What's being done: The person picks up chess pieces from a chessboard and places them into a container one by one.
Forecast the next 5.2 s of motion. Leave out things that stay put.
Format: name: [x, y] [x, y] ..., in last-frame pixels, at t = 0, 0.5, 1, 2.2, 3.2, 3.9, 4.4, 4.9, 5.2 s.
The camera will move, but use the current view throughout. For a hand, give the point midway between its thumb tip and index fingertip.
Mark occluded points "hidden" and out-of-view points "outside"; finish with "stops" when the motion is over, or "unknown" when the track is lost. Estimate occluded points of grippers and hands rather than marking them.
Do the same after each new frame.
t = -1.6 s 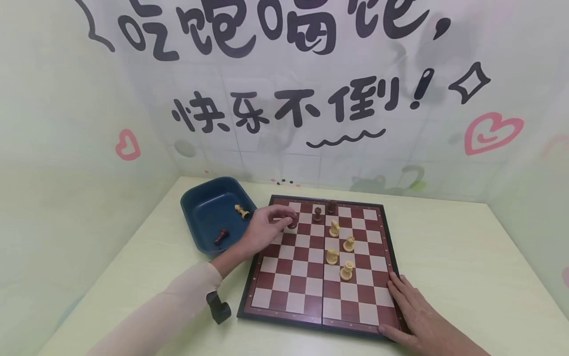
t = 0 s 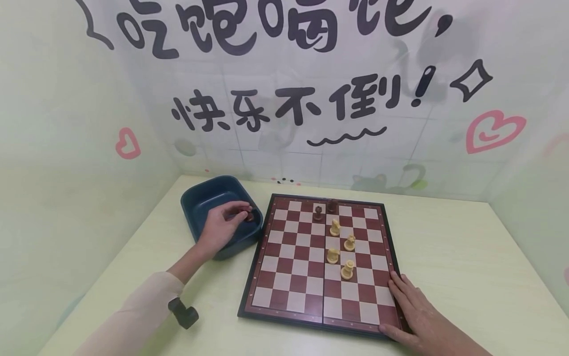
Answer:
dark brown chess piece: [250, 215] [240, 214] [235, 213] hidden [204, 231] stops
left hand: [241, 210] [233, 208] [227, 207] [230, 204] [257, 204] [271, 204] [283, 206] [297, 206] [303, 206]

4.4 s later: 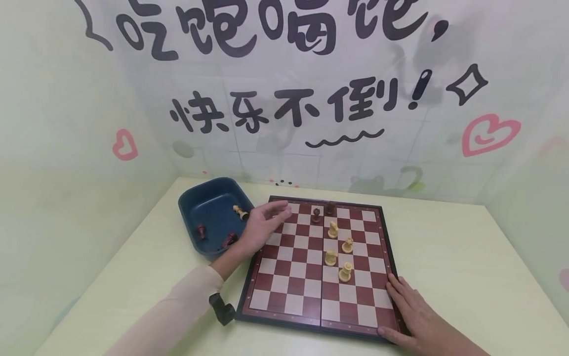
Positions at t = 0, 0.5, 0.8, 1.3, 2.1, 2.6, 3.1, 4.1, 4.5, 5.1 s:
dark brown chess piece: [316, 216] [316, 216] [316, 216] [316, 216] [317, 214] [317, 215] [318, 215] [307, 210] [307, 208] [295, 204]
left hand: [282, 207] [296, 207] [302, 207] [307, 205] [313, 211] [312, 211] [311, 208] [300, 203] [298, 201] [290, 196]

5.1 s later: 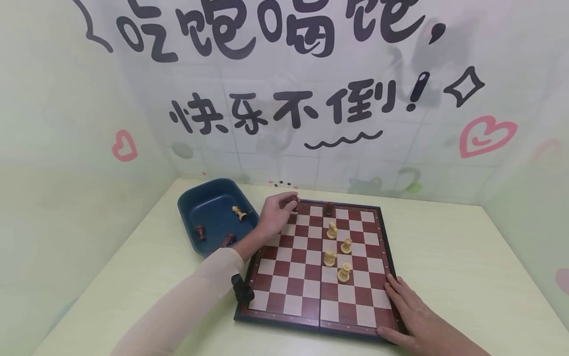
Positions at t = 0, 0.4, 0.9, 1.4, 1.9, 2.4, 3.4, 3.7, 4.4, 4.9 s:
dark brown chess piece: [294, 205] [286, 205] [270, 200] [258, 201] [245, 203] [229, 204] [229, 215] stops
left hand: [288, 197] [279, 195] [265, 193] [252, 193] [238, 193] [221, 196] [222, 194] [230, 195] [249, 191] [266, 183]

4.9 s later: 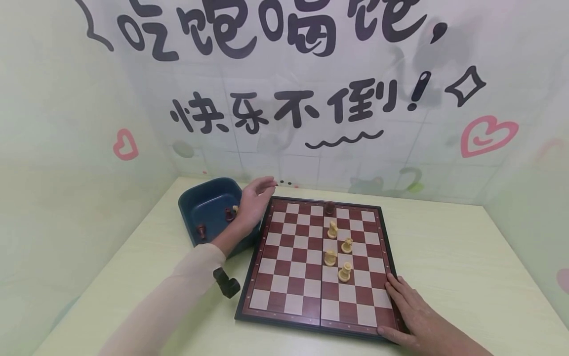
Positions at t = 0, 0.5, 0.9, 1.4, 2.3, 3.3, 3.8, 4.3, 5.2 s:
dark brown chess piece: [330, 210] [330, 210] [330, 210] [330, 210] [330, 210] [331, 209] [332, 209] [329, 206] [309, 200]
left hand: [266, 183] [282, 184] [291, 185] [300, 190] [319, 197] [326, 204] [326, 204] [324, 199] [304, 194]

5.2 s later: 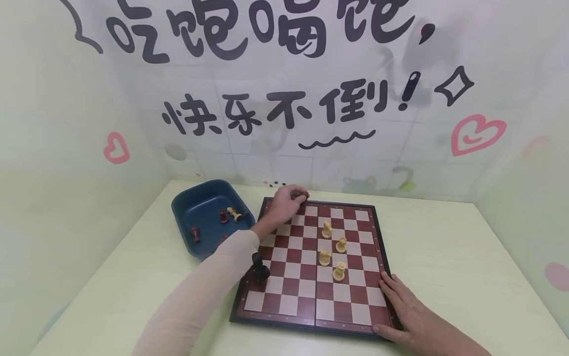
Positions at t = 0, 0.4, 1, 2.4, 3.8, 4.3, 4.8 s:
dark brown chess piece: [303, 201] [293, 198] [279, 201] [248, 201] hidden hidden hidden
left hand: [298, 194] [289, 192] [275, 194] [243, 194] [219, 193] [230, 191] [241, 194]

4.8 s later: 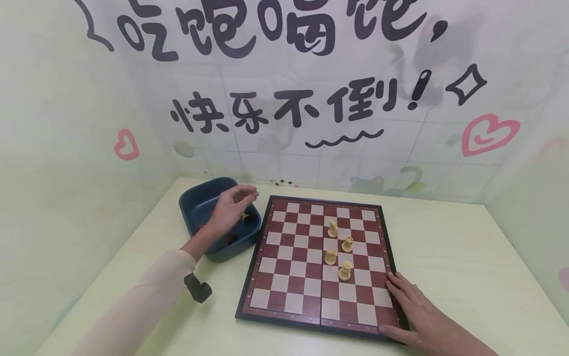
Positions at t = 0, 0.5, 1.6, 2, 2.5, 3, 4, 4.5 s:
left hand: [248, 193] [260, 196] [285, 199] [292, 201] [301, 208] [313, 214] [328, 224] [328, 226]

